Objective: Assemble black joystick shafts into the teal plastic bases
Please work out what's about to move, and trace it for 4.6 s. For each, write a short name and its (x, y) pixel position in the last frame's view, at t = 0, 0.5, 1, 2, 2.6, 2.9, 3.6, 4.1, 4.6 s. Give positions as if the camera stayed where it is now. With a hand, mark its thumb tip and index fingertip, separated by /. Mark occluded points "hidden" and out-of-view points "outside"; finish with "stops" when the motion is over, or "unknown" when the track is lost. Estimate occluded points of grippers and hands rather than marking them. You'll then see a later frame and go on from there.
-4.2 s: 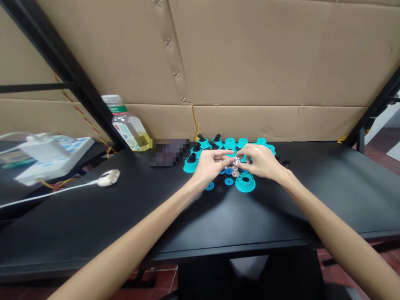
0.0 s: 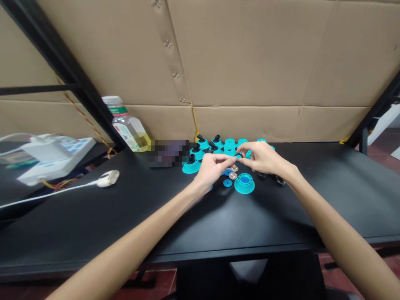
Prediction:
small black ring: (239, 157) (241, 162) (245, 177) (246, 179) (245, 178) (246, 179) (246, 178) (246, 179) hidden
black joystick shaft: hidden hidden hidden hidden hidden (252, 162) (254, 160) (250, 169) (247, 175)
left hand: (239, 159)/(238, 165) (238, 160)/(233, 169) (234, 162)/(231, 170) (242, 188)/(243, 179) (243, 186)/(243, 182) (245, 188)/(243, 183) (248, 187)/(248, 161) (247, 188)/(243, 157) (247, 188)/(243, 158)
right hand: (242, 160)/(239, 157) (242, 168)/(242, 167) (246, 182)/(247, 179) (246, 180)/(245, 177) (249, 177)/(249, 181) (258, 157)/(262, 164) (255, 161)/(253, 157) (254, 167)/(249, 165) (248, 177)/(244, 176)

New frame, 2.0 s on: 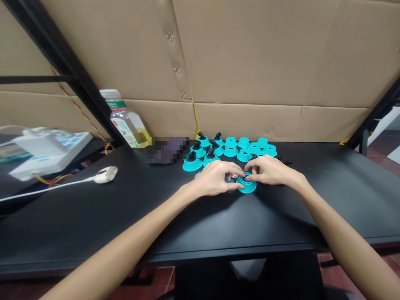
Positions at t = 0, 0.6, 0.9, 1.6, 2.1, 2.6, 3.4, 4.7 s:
black joystick shaft: hidden hidden (254, 161) (255, 159) (251, 168) (249, 174) (248, 174) (251, 175)
left hand: (243, 186)/(244, 177) (244, 185)/(244, 180) (247, 187)/(244, 181) (249, 186)/(250, 160) (248, 187)/(245, 155) (248, 187)/(245, 156) (248, 187)/(245, 158) (250, 191)/(248, 157)
right hand: (247, 179)/(246, 176) (250, 176)/(250, 180) (260, 156)/(263, 163) (256, 160)/(254, 156) (256, 166)/(251, 164) (250, 176)/(245, 175) (248, 176)/(243, 176) (251, 181)/(240, 171)

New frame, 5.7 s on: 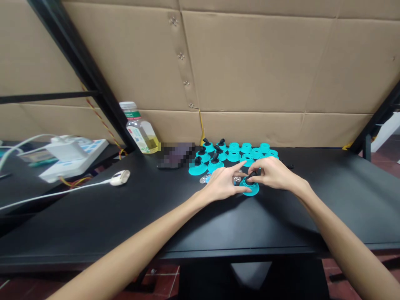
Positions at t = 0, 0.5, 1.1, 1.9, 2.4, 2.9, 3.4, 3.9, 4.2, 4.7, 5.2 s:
left hand: (252, 190)/(248, 161) (252, 188)/(247, 160) (252, 189)/(247, 159) (254, 189)/(241, 156) (252, 191)/(240, 154) (252, 190)/(241, 155) (252, 190)/(243, 156) (253, 190)/(244, 157) (252, 189)/(244, 157) (253, 189)/(246, 160) (254, 190)/(247, 159)
right hand: (250, 179)/(249, 179) (252, 177)/(252, 178) (253, 176)/(256, 180) (242, 171)/(253, 175) (241, 164)/(257, 174) (250, 177)/(250, 175) (245, 178)/(267, 179) (246, 175)/(254, 177) (245, 179)/(248, 180) (246, 169)/(257, 176) (247, 170)/(267, 180)

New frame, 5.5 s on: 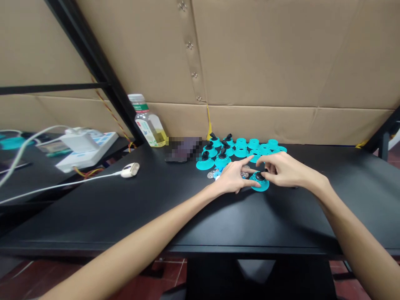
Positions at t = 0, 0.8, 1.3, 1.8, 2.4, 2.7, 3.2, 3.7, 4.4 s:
right hand: (265, 174)/(260, 172) (257, 174)/(259, 178) (258, 164)/(265, 172) (263, 169)/(261, 166) (258, 170)/(256, 172) (262, 179)/(255, 179) (249, 168)/(266, 175) (253, 170)/(260, 174) (253, 167)/(275, 177)

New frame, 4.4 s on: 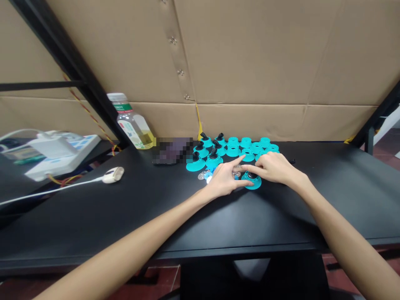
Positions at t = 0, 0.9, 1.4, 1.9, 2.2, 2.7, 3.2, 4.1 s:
teal plastic base: (252, 181) (246, 173) (245, 177) (245, 175) (246, 176) (245, 175) (251, 156) (231, 159)
black joystick shaft: (252, 174) (249, 166) (247, 169) (247, 168) (247, 169) (247, 168) (255, 148) (233, 151)
left hand: (255, 183)/(246, 155) (249, 172)/(250, 150) (250, 177)/(250, 149) (251, 178)/(249, 153) (252, 179)/(249, 151) (251, 176)/(247, 150) (242, 171)/(240, 168) (247, 190)/(243, 174)
right hand: (244, 167)/(266, 176) (247, 161)/(262, 170) (244, 164)/(260, 173) (244, 163)/(260, 173) (245, 164)/(257, 173) (244, 162)/(256, 171) (252, 141)/(260, 152) (227, 147)/(236, 152)

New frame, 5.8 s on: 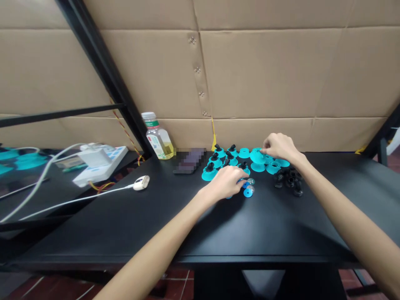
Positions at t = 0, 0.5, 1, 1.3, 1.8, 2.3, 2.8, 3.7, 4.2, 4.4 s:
teal plastic base: (258, 156) (266, 187) stops
perforated metal disc: hidden hidden hidden (253, 181) (256, 169) (257, 168) (256, 169) (267, 180) stops
left hand: (245, 180)/(248, 182) (250, 182)/(255, 183) (254, 187)/(251, 184) (255, 183)/(251, 185) (254, 170)/(254, 171) (258, 170)/(257, 167) (257, 170)/(252, 158) (255, 175)/(256, 174) (258, 178)/(259, 177) (264, 187)/(262, 175)
right hand: (263, 151)/(266, 152) (267, 178)/(270, 179) (263, 174)/(272, 179) (264, 173)/(273, 179) (259, 167)/(262, 177) (258, 169)/(257, 169) (255, 174)/(253, 168) (269, 185)/(266, 180) (271, 185)/(265, 179) (270, 182)/(266, 179)

